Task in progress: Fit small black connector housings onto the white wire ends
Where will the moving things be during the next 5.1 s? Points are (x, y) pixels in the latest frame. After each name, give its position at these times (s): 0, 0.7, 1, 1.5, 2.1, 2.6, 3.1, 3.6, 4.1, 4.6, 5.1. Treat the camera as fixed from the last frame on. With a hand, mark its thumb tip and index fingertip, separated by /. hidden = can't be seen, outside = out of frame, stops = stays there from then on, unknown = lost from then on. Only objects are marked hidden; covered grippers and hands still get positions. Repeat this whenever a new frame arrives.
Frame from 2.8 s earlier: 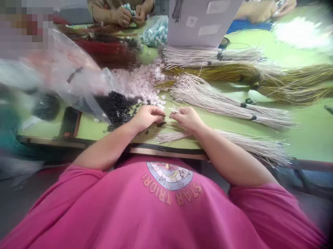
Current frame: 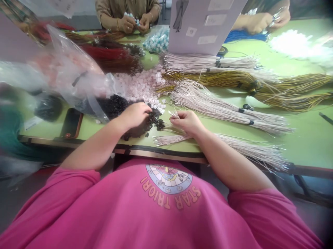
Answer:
left hand: (148, 114)/(152, 113) (159, 118)/(159, 119) (164, 120)/(164, 119) (164, 122)/(165, 120) (166, 124)/(166, 121) (167, 125)/(168, 122) (136, 116)/(139, 114) (153, 117)/(154, 116) (166, 117)/(166, 117) (167, 119)/(166, 118) (160, 121)/(162, 120)

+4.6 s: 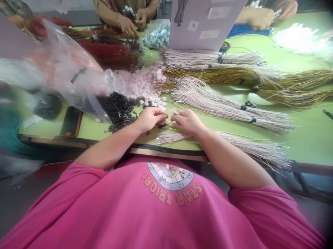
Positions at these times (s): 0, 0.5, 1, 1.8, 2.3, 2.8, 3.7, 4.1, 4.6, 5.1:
left hand: (168, 117)/(167, 116) (161, 119)/(162, 118) (140, 111)/(141, 112) (164, 119)/(165, 117) (167, 121)/(167, 120) (166, 121)/(167, 120) (143, 110)/(143, 110) (143, 109)/(143, 109) (166, 119)/(166, 118) (167, 121)/(168, 119)

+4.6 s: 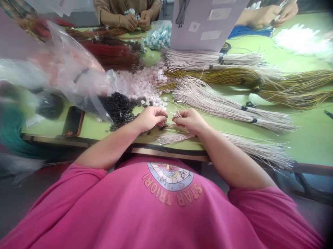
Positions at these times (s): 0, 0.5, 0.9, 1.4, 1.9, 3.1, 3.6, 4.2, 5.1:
left hand: (167, 119)/(167, 117) (168, 121)/(169, 119) (169, 123)/(170, 121) (160, 121)/(162, 118) (147, 113)/(149, 113) (169, 120)/(166, 116) (170, 117)/(167, 117) (171, 120)/(170, 117) (159, 117)/(163, 114)

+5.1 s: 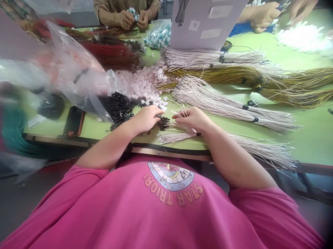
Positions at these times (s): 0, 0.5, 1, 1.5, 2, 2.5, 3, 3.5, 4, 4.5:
left hand: (159, 117)/(164, 113) (139, 115)/(143, 114) (166, 115)/(165, 114) (168, 117)/(168, 116) (168, 120)/(169, 118) (138, 116)/(139, 117) (167, 115)/(167, 117) (166, 117)/(167, 116) (171, 121)/(170, 120) (144, 112)/(145, 111)
right hand: (176, 120)/(174, 119) (177, 122)/(179, 124) (175, 121)/(180, 124) (175, 119)/(177, 124) (173, 118)/(176, 122) (177, 120)/(179, 123) (175, 120)/(175, 120) (177, 120)/(176, 120) (174, 121)/(174, 122) (176, 121)/(174, 119)

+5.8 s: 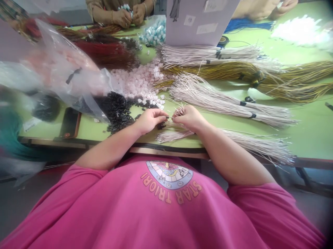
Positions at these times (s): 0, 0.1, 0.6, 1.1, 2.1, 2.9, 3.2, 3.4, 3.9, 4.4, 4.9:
left hand: (168, 118)/(168, 117) (168, 119)/(167, 117) (170, 121)/(170, 119) (169, 123)/(170, 121) (145, 111)/(146, 110) (167, 121)/(169, 119) (155, 117)/(159, 113) (142, 109)/(144, 107) (159, 117)/(161, 114) (163, 117)/(165, 115) (163, 118)/(165, 116)

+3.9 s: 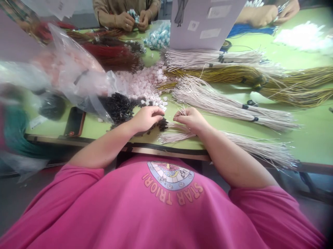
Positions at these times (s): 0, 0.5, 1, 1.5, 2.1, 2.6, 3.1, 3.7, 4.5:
bunch of white wires: (182, 113) (181, 114) (179, 114) (178, 115) (178, 116) (177, 116) (176, 117) (179, 115) (180, 114)
left hand: (162, 118)/(163, 115) (166, 118)/(168, 116) (166, 119)/(168, 117) (167, 121)/(169, 121) (168, 122)/(169, 122) (167, 122)/(169, 121) (168, 123)/(169, 123) (146, 104)/(148, 106) (165, 120)/(166, 117)

